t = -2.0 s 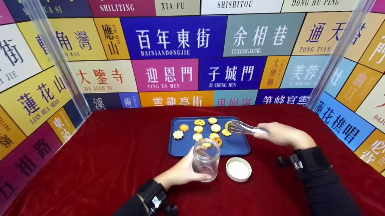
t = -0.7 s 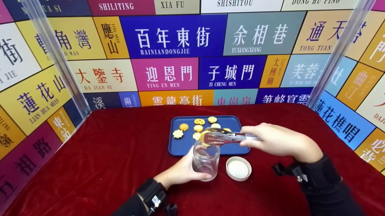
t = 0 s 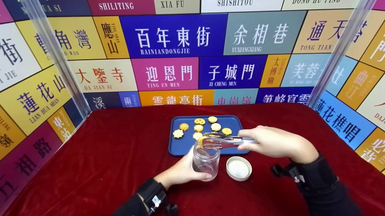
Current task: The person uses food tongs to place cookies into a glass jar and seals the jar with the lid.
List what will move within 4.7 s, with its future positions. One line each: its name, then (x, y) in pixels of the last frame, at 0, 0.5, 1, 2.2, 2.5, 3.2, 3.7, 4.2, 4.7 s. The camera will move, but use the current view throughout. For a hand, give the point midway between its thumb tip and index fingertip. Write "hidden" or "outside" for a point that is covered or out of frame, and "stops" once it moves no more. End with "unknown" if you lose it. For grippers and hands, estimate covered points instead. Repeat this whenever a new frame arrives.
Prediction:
metal food tongs: (228, 141) (228, 141) (228, 142) (239, 127) (235, 136) (231, 140) (232, 140) (238, 140) (230, 140)
round yellow cookie: (205, 142) (204, 142) (205, 167) stops
right hand: (244, 145) (245, 146) (243, 147) (251, 133) (248, 142) (244, 148) (245, 146) (251, 146) (243, 146)

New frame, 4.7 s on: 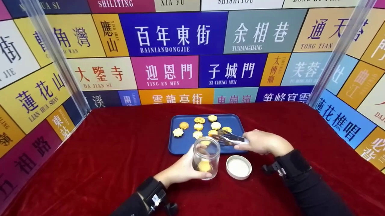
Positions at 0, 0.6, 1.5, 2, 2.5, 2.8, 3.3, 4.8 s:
metal food tongs: (230, 139) (229, 138) (231, 139) (235, 133) (240, 125) (241, 121) (235, 124) (226, 141)
orange-brown pretzel-shaped cookie: (218, 139) hidden hidden (223, 133) (225, 124) (225, 119) (214, 122) (206, 142)
right hand: (243, 145) (242, 146) (245, 145) (248, 139) (253, 131) (253, 128) (248, 131) (240, 147)

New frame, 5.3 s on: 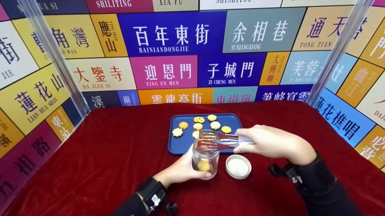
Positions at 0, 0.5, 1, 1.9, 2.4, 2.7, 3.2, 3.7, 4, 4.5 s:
metal food tongs: (226, 141) (225, 141) (231, 119) (238, 127) (237, 130) (237, 130) (239, 126) (242, 119) (242, 114) (237, 112)
orange-brown pretzel-shaped cookie: (205, 142) (204, 163) stops
yellow scalloped cookie: (226, 129) (226, 129) (226, 129) (226, 129) (225, 129) (225, 129) (228, 125) (231, 116) (229, 111) (221, 109)
right hand: (239, 146) (240, 146) (243, 127) (249, 133) (248, 136) (248, 136) (250, 133) (253, 125) (254, 122) (250, 120)

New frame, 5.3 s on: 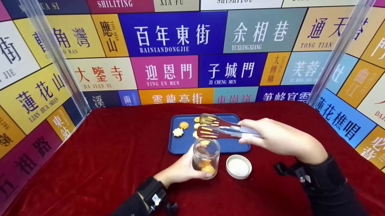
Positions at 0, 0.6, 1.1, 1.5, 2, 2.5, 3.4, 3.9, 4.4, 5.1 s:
metal food tongs: (228, 130) (226, 138) (226, 141) (225, 141) (226, 141) (225, 141) (234, 121) (229, 123) (228, 128) (231, 125)
yellow scalloped cookie: (206, 128) (206, 139) (206, 142) (206, 142) (206, 142) (204, 150) (202, 164) stops
right hand: (241, 135) (243, 143) (240, 146) (240, 146) (240, 146) (240, 147) (246, 127) (241, 129) (239, 134) (242, 129)

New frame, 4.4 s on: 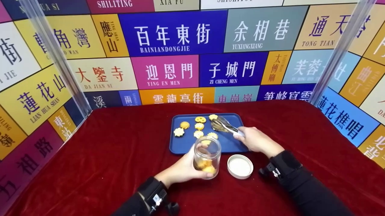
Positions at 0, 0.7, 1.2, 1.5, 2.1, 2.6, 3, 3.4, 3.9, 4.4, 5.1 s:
metal food tongs: (229, 127) (232, 124) (236, 116) (239, 109) (231, 121) (228, 134) (226, 140) (227, 141) (227, 141) (227, 141) (235, 117)
pale round cookie: (217, 125) (221, 122) (224, 112) (226, 104) (211, 117) (207, 134) (206, 140) (206, 141) (206, 142) (206, 165) (206, 165)
right hand: (240, 134) (243, 129) (247, 120) (251, 113) (246, 123) (244, 135) (241, 138) (241, 138) (241, 139) (240, 140) (246, 121)

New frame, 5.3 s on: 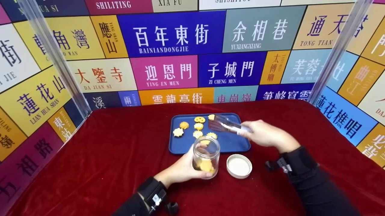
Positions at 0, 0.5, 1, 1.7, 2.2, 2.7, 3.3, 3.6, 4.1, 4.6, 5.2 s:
metal food tongs: (230, 126) (227, 134) (230, 132) (229, 132) (232, 126) (233, 117) (233, 120) (230, 128) (229, 138) (228, 140) (228, 141)
pale flower-shaped cookie: (212, 136) (212, 134) (216, 132) (215, 131) (218, 127) (218, 113) (211, 117) (208, 127) (207, 139) (206, 141) (205, 163)
right hand: (242, 130) (240, 139) (241, 136) (240, 134) (242, 130) (245, 119) (244, 121) (244, 129) (243, 136) (242, 137) (241, 139)

